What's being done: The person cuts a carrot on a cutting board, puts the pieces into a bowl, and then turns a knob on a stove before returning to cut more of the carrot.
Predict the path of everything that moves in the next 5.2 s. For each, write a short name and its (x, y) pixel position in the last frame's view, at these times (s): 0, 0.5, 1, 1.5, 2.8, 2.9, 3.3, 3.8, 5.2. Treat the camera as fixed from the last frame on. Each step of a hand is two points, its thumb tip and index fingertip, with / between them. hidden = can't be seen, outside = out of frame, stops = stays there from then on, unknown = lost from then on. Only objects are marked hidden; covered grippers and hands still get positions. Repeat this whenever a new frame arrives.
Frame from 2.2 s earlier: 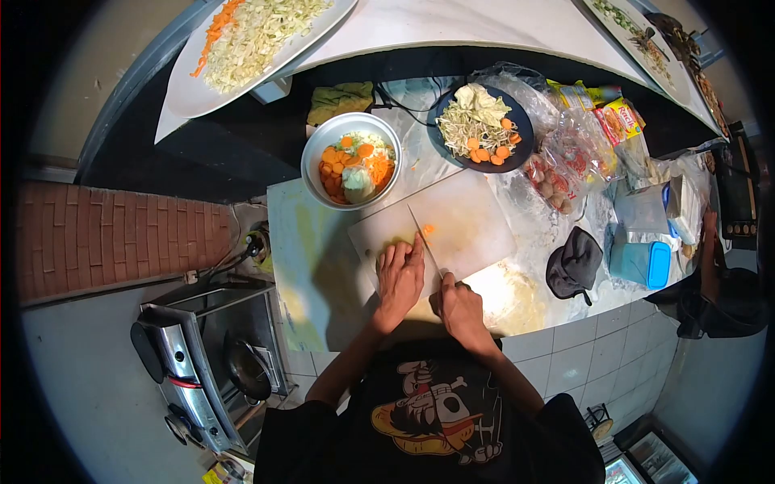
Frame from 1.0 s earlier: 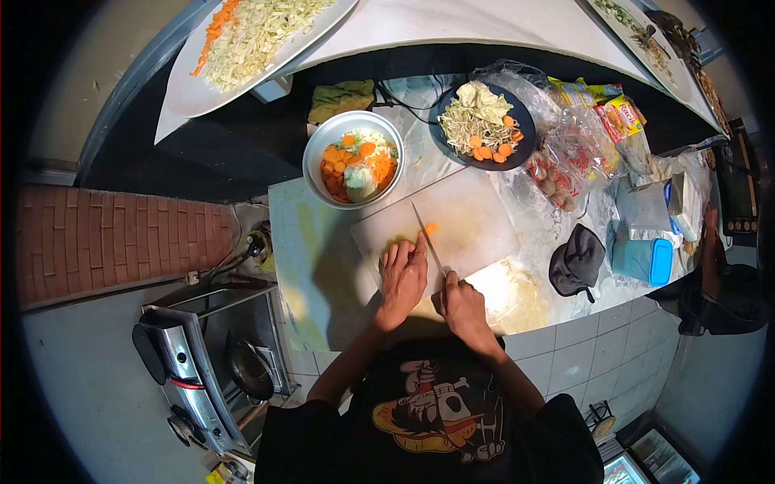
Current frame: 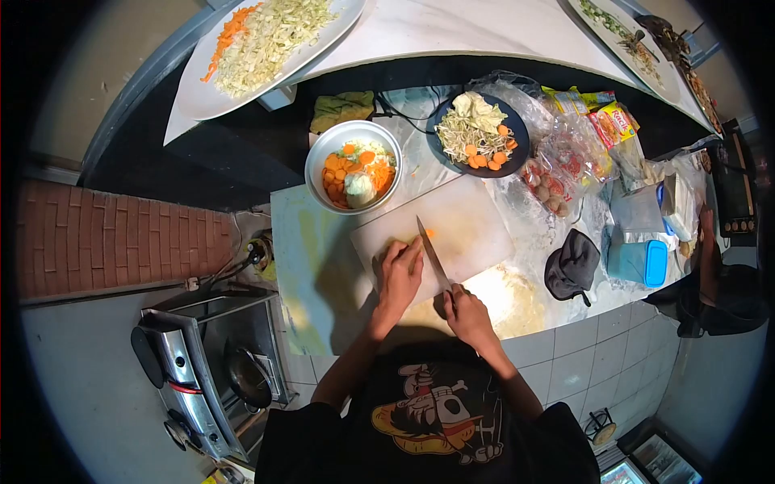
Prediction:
left hand: (421, 252)/(421, 233) (419, 241)/(416, 233) (410, 238)/(408, 234) (407, 241)/(404, 237) (419, 242)/(416, 238) (417, 241)/(414, 239) (412, 238)/(408, 236) (429, 260)/(418, 240) (418, 243)/(415, 234)
right hand: (445, 294)/(451, 282) (450, 290)/(452, 277) (452, 295)/(452, 282) (450, 295)/(449, 281) (461, 288)/(463, 272) (461, 289)/(462, 273) (463, 295)/(465, 270) (456, 301)/(458, 271) (465, 284)/(467, 281)

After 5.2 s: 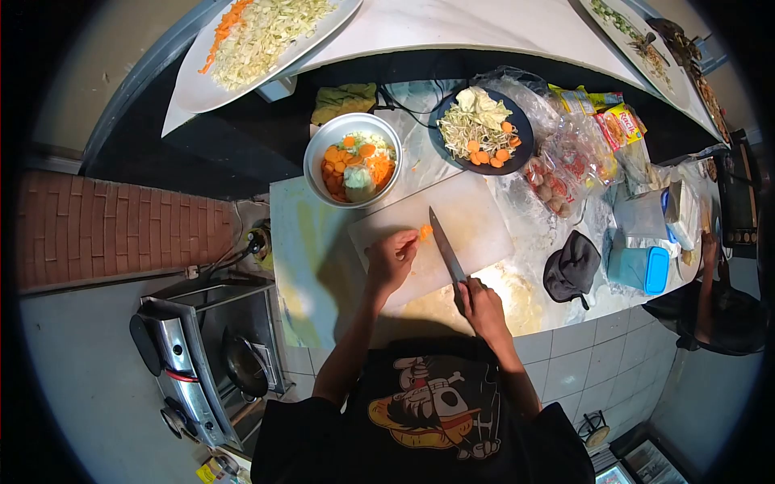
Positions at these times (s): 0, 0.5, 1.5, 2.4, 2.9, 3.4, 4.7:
kitchen knife: (449, 258) (439, 262) (434, 247) (420, 191) (435, 198) (427, 209) (421, 219)
small carrot piece cut into bits: (424, 231) (421, 232) (404, 199) hidden hidden hidden hidden
left hand: (416, 239)/(414, 229) (415, 241)/(413, 222) (373, 225)/(370, 212) (346, 144)/(344, 131) (349, 138)/(345, 126) (334, 139)/(334, 128) (337, 158)/(336, 161)
right hand: (462, 282)/(465, 279) (452, 287)/(458, 290) (445, 260)/(456, 277) (442, 224)/(446, 225) (454, 231)/(456, 236) (449, 242)/(454, 248) (444, 252)/(449, 255)

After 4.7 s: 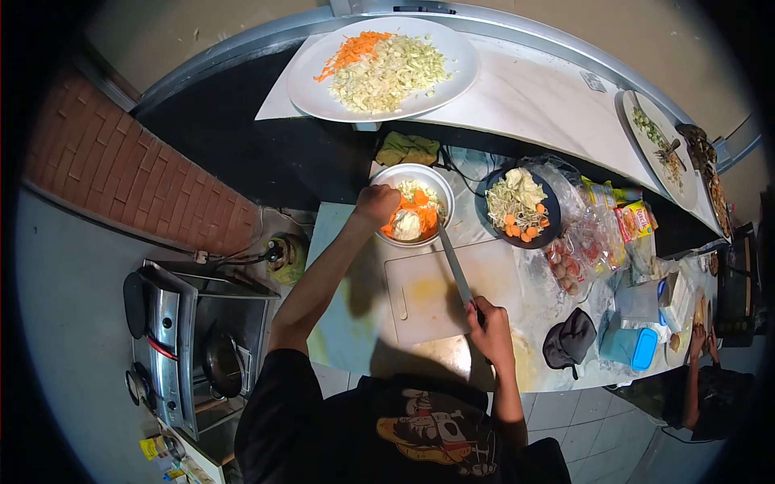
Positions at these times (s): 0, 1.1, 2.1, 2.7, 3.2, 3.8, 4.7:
kitchen knife: (457, 271) (460, 274) (460, 275) (458, 277) (467, 293) (461, 305) (457, 302)
short carrot chunk: hidden hidden hidden hidden (434, 266) (443, 279) (447, 286)
left hand: (393, 199)/(391, 201) (385, 190)/(392, 186) (389, 191)/(397, 184) (383, 187)/(382, 189) (439, 272)/(440, 263) (440, 279)/(442, 269) (447, 289)/(450, 279)
right hand: (470, 303)/(473, 307) (473, 307)/(475, 312) (473, 309)/(476, 313) (471, 308)/(475, 313) (478, 324)/(480, 325) (463, 343)/(472, 304) (463, 344)/(470, 303)

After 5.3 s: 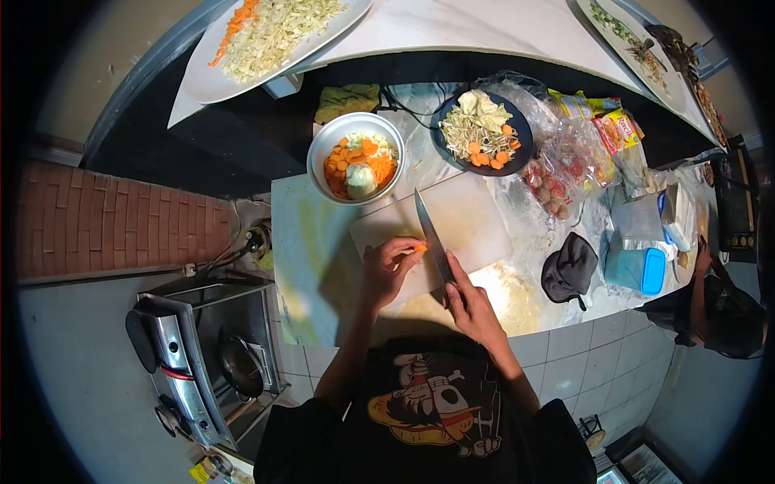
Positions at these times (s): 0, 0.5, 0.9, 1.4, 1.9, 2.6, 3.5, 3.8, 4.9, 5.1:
kitchen knife: (435, 246) (431, 241) (437, 244) (434, 252) (431, 255) (447, 257) (446, 261) (440, 261) (462, 257) (452, 257)
short carrot chunk: (419, 248) (425, 269) (432, 274) (433, 283) (435, 291) (441, 294) (444, 300) (446, 307) (451, 296) (448, 297)
left hand: (417, 250)/(420, 241) (414, 267)/(425, 256) (422, 271)/(431, 258) (425, 279)/(431, 268) (427, 289)/(428, 280) (435, 294)/(440, 284) (434, 298)/(440, 286) (439, 300)/(443, 290) (442, 296)/(447, 284) (437, 294)/(445, 291)
right hand: (448, 285)/(451, 247) (449, 299)/(448, 254) (454, 303)/(455, 260) (453, 309)/(454, 269) (455, 314)/(451, 277) (455, 314)/(464, 281) (454, 319)/(463, 289) (461, 323)/(462, 291) (459, 318)/(477, 281) (459, 316)/(470, 284)

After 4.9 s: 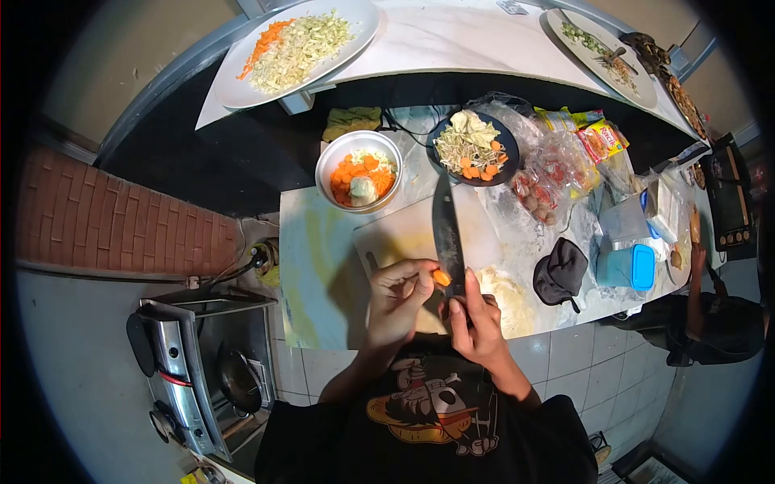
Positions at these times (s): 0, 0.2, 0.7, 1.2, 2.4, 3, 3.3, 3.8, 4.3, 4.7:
kitchen knife: (449, 242) (441, 242) (423, 244) (426, 241) (423, 232) (423, 232) (423, 230) (421, 232) (424, 224) (421, 224)
short carrot chunk: (441, 277) (439, 277) (433, 278) (429, 273) (426, 260) stops
left hand: (433, 276)/(437, 267) (429, 275)/(436, 272) (428, 270)/(428, 263) (421, 273)/(426, 266) (420, 262)/(423, 254) (423, 259)/(425, 250) (421, 263)/(429, 255) (424, 255)/(425, 244) (419, 259)/(430, 255) (418, 262)/(434, 259)
right hand: (450, 301)/(463, 259) (450, 299)/(456, 262) (451, 304)/(444, 263) (446, 299)/(446, 259) (441, 295)/(445, 248) (453, 297)/(448, 249) (446, 296)/(447, 247) (455, 298)/(447, 245) (448, 294)/(448, 241) (434, 286)/(442, 240)

